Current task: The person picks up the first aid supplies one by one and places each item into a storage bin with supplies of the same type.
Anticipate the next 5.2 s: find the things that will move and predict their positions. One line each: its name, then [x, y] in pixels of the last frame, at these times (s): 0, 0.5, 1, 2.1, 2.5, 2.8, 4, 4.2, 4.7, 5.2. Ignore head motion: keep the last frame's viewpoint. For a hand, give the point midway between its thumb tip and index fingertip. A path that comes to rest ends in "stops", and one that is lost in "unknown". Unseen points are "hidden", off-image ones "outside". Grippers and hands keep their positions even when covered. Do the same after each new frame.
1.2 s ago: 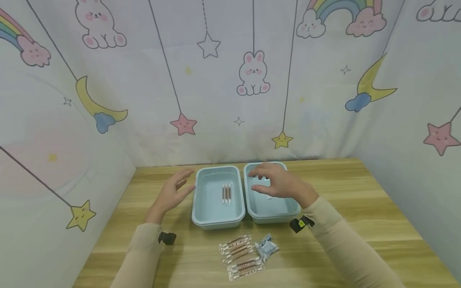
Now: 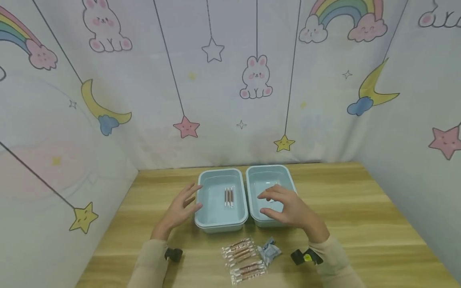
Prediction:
right hand: [255, 205] [243, 218] [232, 236] [228, 252] [228, 253] [229, 252] [229, 253] [230, 252] [228, 246] [227, 248]

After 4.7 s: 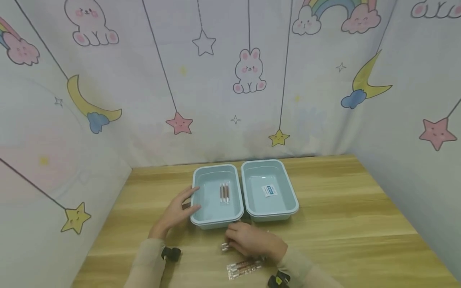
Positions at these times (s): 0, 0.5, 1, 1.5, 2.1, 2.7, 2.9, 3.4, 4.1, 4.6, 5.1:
bunch of wrapped brown cotton swabs: [232, 246] [232, 249] [230, 249] [229, 247] [227, 238] [225, 232] [225, 231] [226, 227] [230, 221] [234, 216] [235, 212]
right hand: [224, 242] [223, 243] [223, 245] [221, 244] [220, 236] [222, 228] [222, 228] [224, 223] [228, 218] [232, 213] [234, 210]

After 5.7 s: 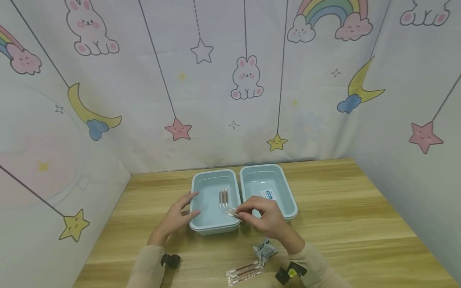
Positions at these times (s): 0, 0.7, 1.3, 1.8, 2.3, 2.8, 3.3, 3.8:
bunch of wrapped brown cotton swabs: [236, 213] [236, 211] [232, 208] [229, 203] [226, 200] [225, 196] [223, 194] [222, 192]
right hand: [235, 212] [236, 210] [232, 207] [229, 202] [226, 200] [224, 196] [222, 194] [221, 191]

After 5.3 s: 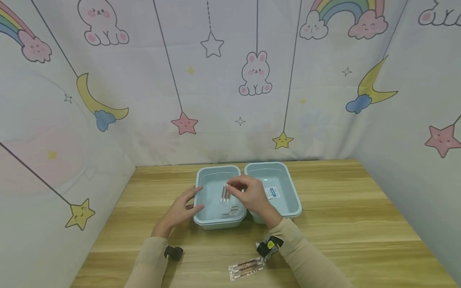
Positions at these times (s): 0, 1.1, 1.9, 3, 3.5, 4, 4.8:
right hand: [224, 185] [228, 191] [234, 200] [238, 214] [240, 223] [236, 232] [236, 238]

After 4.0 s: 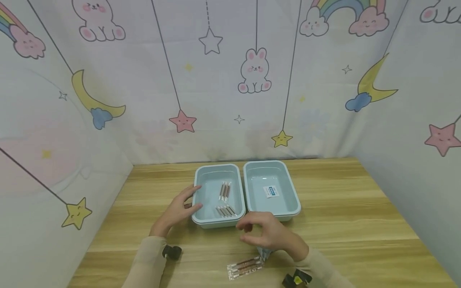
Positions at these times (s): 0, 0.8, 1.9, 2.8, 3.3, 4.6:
right hand: [236, 232] [235, 237] [234, 246] [235, 252] [236, 255] [236, 258]

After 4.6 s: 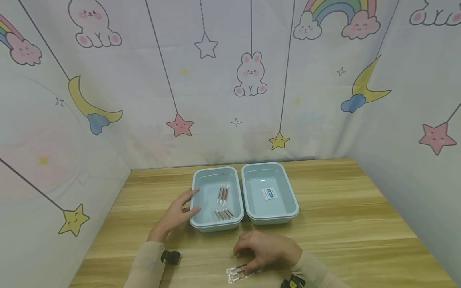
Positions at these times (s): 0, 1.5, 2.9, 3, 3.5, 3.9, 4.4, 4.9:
bunch of wrapped brown cotton swabs: [244, 271] [243, 268] [240, 261] [240, 260] [239, 256] [236, 248] [234, 243] [232, 237]
right hand: [235, 261] [241, 266] [236, 259] [236, 258] [234, 254] [232, 246] [232, 240] [231, 236]

